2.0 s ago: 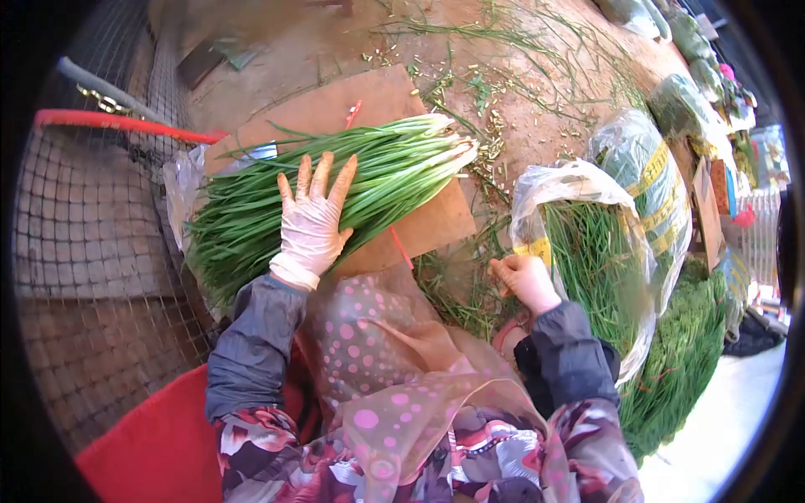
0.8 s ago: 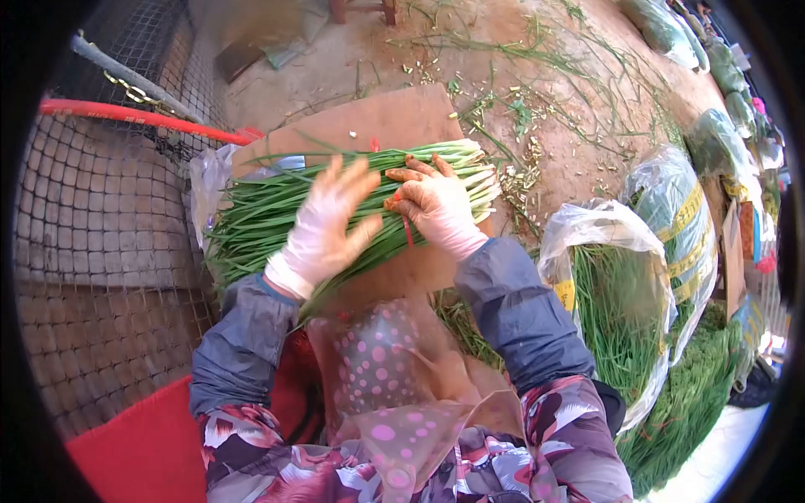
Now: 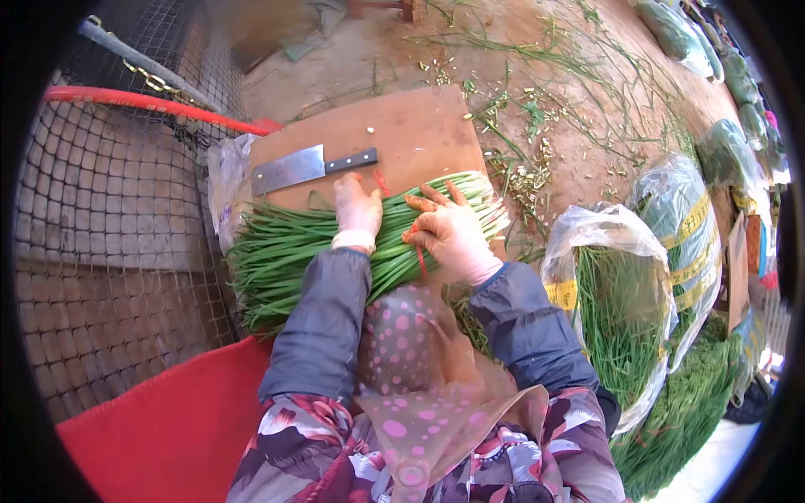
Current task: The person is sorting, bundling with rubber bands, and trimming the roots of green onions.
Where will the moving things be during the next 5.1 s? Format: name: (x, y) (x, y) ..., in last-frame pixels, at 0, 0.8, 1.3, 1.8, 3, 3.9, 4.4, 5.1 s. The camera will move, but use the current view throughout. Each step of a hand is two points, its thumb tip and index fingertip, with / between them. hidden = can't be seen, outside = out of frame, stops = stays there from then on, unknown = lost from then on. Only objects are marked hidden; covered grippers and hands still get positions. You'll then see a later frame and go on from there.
bunch of green onions: (365, 245) (380, 241) (379, 241) (380, 244) (366, 249) (365, 243) (344, 268) (350, 254)
red tie band: (420, 255) (383, 181) (384, 180) (391, 182) (402, 202) (394, 197) (383, 232) (402, 216)
left hand: (377, 189)/(362, 178) (392, 190)/(385, 183) (390, 184)/(388, 181) (394, 180)/(392, 178) (397, 205)/(398, 201) (395, 199)/(393, 196) (399, 202)/(397, 200) (387, 212)/(403, 206)
right hand: (407, 241)/(416, 234) (447, 321)/(450, 264) (462, 301)/(451, 287) (435, 289)/(435, 285) (489, 230)/(489, 205) (434, 303)/(428, 295) (402, 238)/(395, 244) (393, 232)/(395, 237)

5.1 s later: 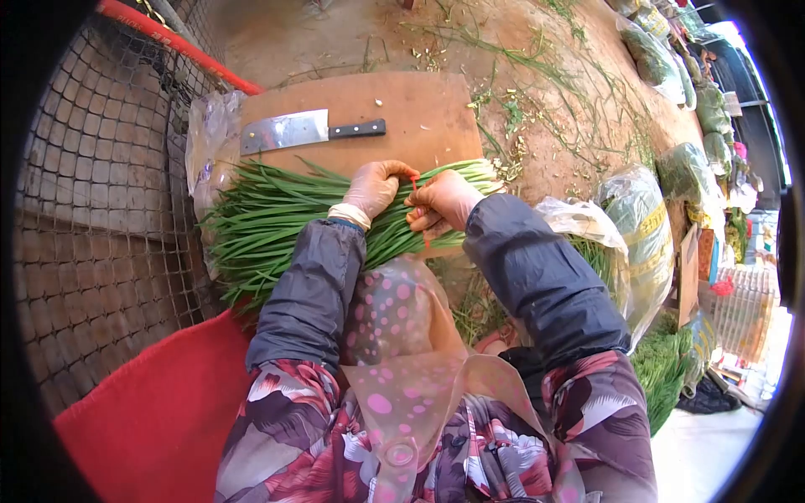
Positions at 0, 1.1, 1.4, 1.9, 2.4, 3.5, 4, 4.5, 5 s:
bunch of green onions: (355, 220) (385, 202) (382, 213) (363, 243) (381, 215) (368, 206) (358, 220) (345, 245) (344, 222)
red tie band: (414, 186) (427, 211) (423, 217) (415, 228) (428, 221) (424, 211) (423, 235) (419, 230) (415, 225)
left hand: (394, 182)/(410, 179) (414, 187)/(416, 184) (424, 209)/(422, 210) (411, 216)/(412, 210) (417, 255)/(422, 173) (380, 173)/(363, 134) (424, 268)/(406, 178) (409, 234)/(401, 191) (426, 248)/(412, 177)
right hand: (407, 200)/(407, 206) (449, 224)/(443, 161) (443, 244)/(431, 167) (452, 238)/(460, 179) (453, 259)/(455, 202) (393, 181)/(405, 181) (416, 179)/(418, 174) (424, 194)/(411, 193) (402, 134)/(389, 104)

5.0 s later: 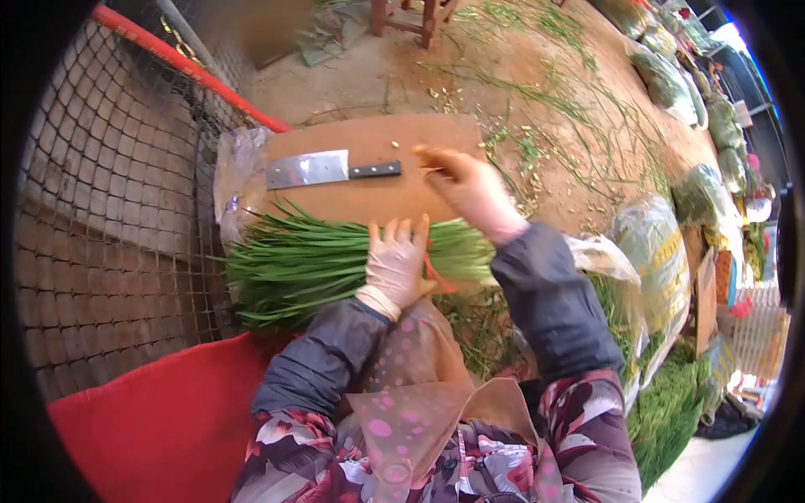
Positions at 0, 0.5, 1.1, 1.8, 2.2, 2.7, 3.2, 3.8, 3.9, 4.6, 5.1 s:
bunch of green onions: (365, 262) (392, 255) (401, 245) (405, 248) (411, 246) (391, 251) (400, 247) (413, 308) (400, 314) (565, 483) outside
red tie band: (430, 267) (425, 248) (419, 227) hidden hidden (414, 254) (412, 236) (417, 289) (403, 296) (562, 489) outside
cleaver with black handle: (335, 169) (460, 139) (557, 272) (522, 258) (502, 238) (440, 157) (350, 183) stops
single green onion stalk: hidden hidden hidden hidden hidden hidden (484, 260) (559, 327) (582, 333) hidden hidden
left hand: (441, 289)/(428, 222) (453, 274)/(453, 211) (477, 261)/(475, 201) (476, 255)/(468, 219) (474, 264)/(474, 208) (403, 297)/(391, 219) (397, 271)/(382, 223) (389, 320)/(389, 289) (372, 325)/(378, 296) (572, 499)/(607, 490) (624, 490)/(661, 476)
right hand: (419, 182)/(407, 153) (482, 173)/(481, 136) (536, 330)/(544, 304) (514, 288)/(518, 285) (510, 271)/(514, 269) (448, 185)/(430, 165) (522, 249)/(510, 269) (667, 334)/(654, 323) (705, 384)/(702, 372) (586, 451)/(566, 453) outside

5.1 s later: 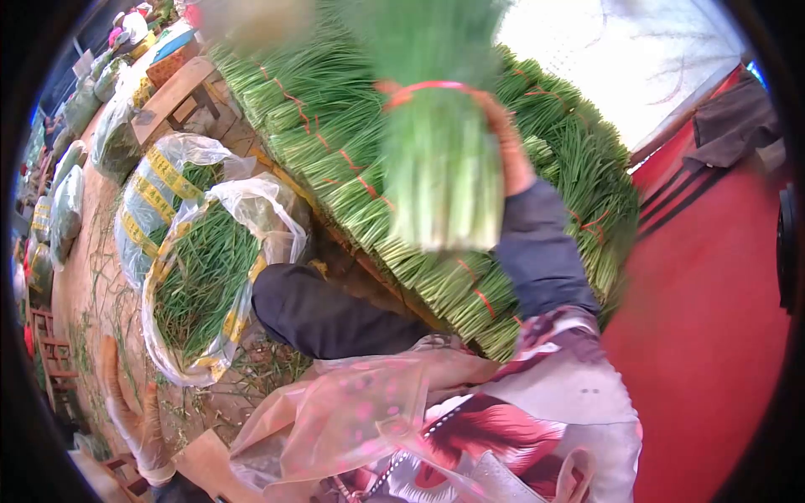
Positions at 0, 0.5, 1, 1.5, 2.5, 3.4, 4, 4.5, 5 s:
bunch of green onions: (434, 88) (548, 169) (539, 175) hidden hidden hidden hidden hidden hidden
red tie band: (430, 86) (539, 182) hidden hidden hidden hidden hidden hidden hidden
red tie band: hidden hidden hidden hidden hidden hidden (264, 476) (240, 461) (251, 464)
left hand: (154, 389)/(115, 352) (194, 405)/(173, 378) (207, 416)/(186, 392) outside (373, 491)/(378, 489) outside (227, 486)/(228, 487) (209, 476)/(209, 476) (212, 486)/(213, 482)
right hand: (514, 97)/(447, 101) (538, 214)/(543, 204) (513, 190)/(520, 171) (373, 153)/(367, 148) (220, 325)/(226, 319) (217, 336)/(221, 331) (215, 333)/(219, 327) (212, 330)/(216, 325) (215, 322)/(220, 317)

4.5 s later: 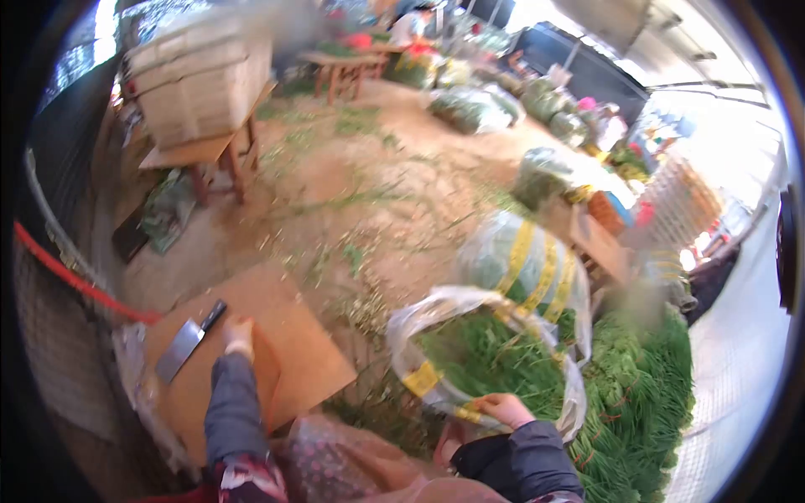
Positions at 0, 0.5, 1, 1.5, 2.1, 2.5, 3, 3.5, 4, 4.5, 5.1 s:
bunch of green onions: hidden hidden hidden (481, 346) (480, 364) (531, 348) (574, 366) (421, 441) (400, 456) (423, 457) (517, 449)
left hand: (252, 320)/(250, 319) (232, 309)/(238, 314) (290, 311)/(287, 290) (449, 315)/(451, 279) (459, 305)/(458, 282) (471, 368)/(466, 354) (448, 382)/(451, 341) (354, 411)/(394, 391) (321, 417)/(362, 392) (387, 436)/(421, 409) (394, 482)/(372, 444)
right hand: (480, 405)/(478, 402) (492, 411)/(490, 410) (530, 380)/(527, 374) (486, 354)/(501, 315) (498, 384)/(496, 353) (563, 373)/(544, 352) (552, 406)/(522, 390) (508, 448)/(496, 430) unknown

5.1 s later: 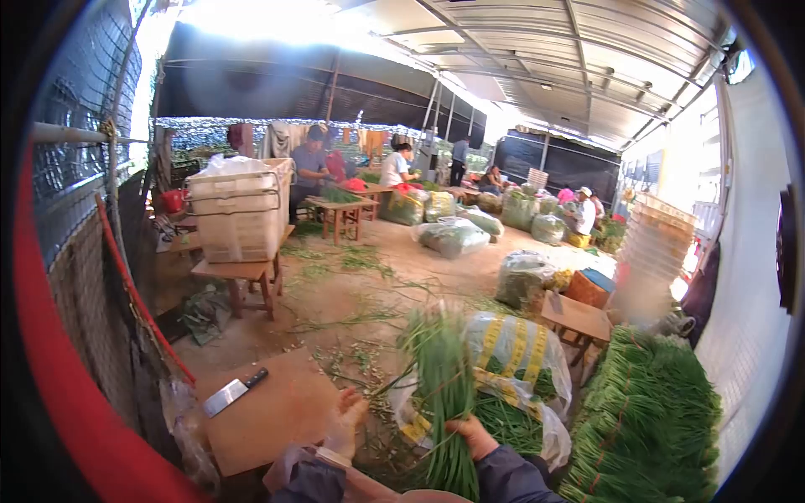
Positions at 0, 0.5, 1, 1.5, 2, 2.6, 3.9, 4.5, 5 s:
bunch of green onions: (447, 396) (433, 384) (380, 447) (349, 468) (348, 473) (348, 477) (359, 464) (363, 448) (361, 440)
left hand: (371, 403)/(362, 390) (433, 454)/(413, 413) outside/(351, 482) (308, 499)/(308, 479) (293, 489)/(315, 466) (306, 464)/(331, 453) (321, 502)/(324, 493) (344, 490)/(344, 488) (341, 493)/(339, 480)
right hand: (451, 415)/(445, 405) (408, 409)/(408, 400) (436, 397)/(415, 393) (452, 391)/(448, 388) (425, 424)/(426, 428) (394, 469)/(392, 465) (464, 413)/(464, 412) (413, 435)/(408, 439) (390, 442)/(387, 438)

